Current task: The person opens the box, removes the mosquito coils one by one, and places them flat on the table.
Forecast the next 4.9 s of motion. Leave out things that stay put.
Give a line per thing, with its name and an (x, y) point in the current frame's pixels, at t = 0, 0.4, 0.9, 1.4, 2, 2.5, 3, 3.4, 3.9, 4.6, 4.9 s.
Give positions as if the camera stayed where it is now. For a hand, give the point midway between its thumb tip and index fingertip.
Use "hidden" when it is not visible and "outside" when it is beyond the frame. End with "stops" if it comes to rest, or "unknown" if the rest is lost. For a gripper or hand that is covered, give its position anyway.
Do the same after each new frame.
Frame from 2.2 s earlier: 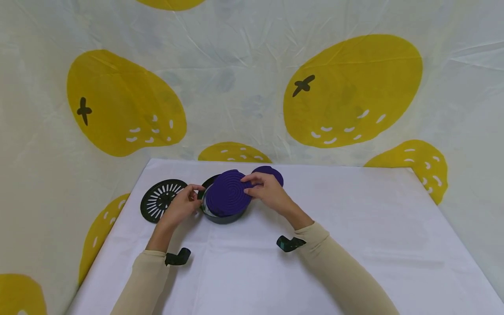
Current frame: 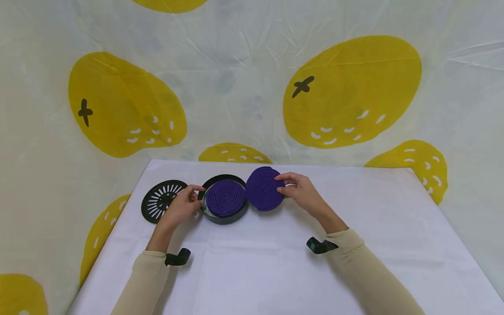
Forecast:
purple mosquito coil: (265, 190) (273, 188) (280, 187) (287, 185) (296, 183) (301, 181) stops
right hand: (282, 186) (289, 184) (298, 182) (303, 180) (312, 177) (317, 175) (320, 174) stops

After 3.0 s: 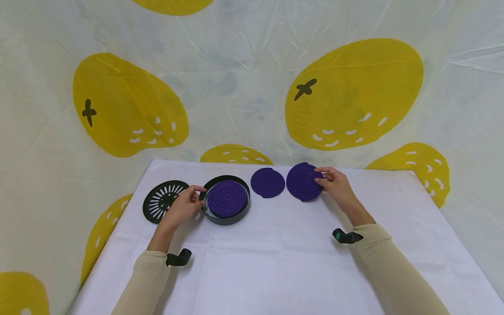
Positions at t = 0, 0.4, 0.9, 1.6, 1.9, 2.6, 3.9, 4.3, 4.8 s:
right hand: (321, 175) (322, 176) (324, 178) (322, 179) (323, 179) (323, 180) (318, 181) (307, 181) (293, 184)

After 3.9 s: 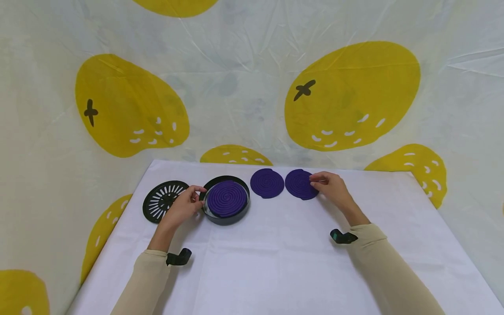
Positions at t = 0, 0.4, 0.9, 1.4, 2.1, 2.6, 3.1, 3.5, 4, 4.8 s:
right hand: (317, 181) (306, 182) (292, 184) (278, 187) (262, 189) (251, 188) (245, 188) (240, 188) (236, 192) (236, 192)

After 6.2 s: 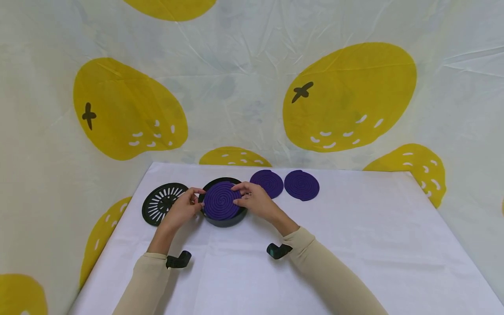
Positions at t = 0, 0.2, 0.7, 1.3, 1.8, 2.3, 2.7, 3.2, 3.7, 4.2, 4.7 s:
purple mosquito coil: (223, 200) (223, 200) (224, 200) (236, 194) (253, 195) (268, 197) (278, 197) (289, 193) (295, 190) (302, 187) (309, 186)
right hand: (237, 197) (237, 197) (239, 196) (252, 191) (271, 192) (285, 192) (295, 193) (305, 187) (312, 183) (319, 181) (327, 179)

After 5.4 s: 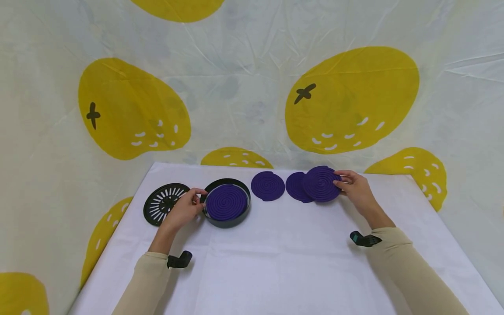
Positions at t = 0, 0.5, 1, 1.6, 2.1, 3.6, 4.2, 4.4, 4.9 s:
purple mosquito coil: (322, 184) (331, 185) (338, 186) stops
right hand: (340, 178) (350, 179) (356, 178) (359, 180) (358, 182) (353, 180) (339, 177) (333, 177) (319, 179)

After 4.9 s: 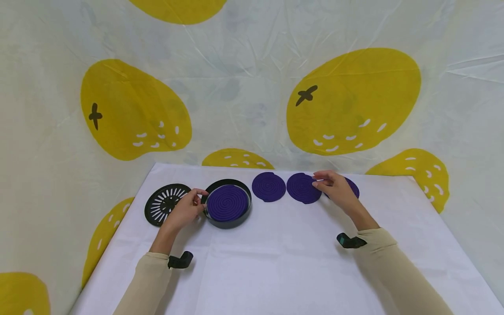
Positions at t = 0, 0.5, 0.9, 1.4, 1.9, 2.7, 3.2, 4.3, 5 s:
right hand: (320, 180) (308, 182) (299, 185) (288, 187) (274, 189) (254, 193) (246, 197) (240, 196) (239, 195)

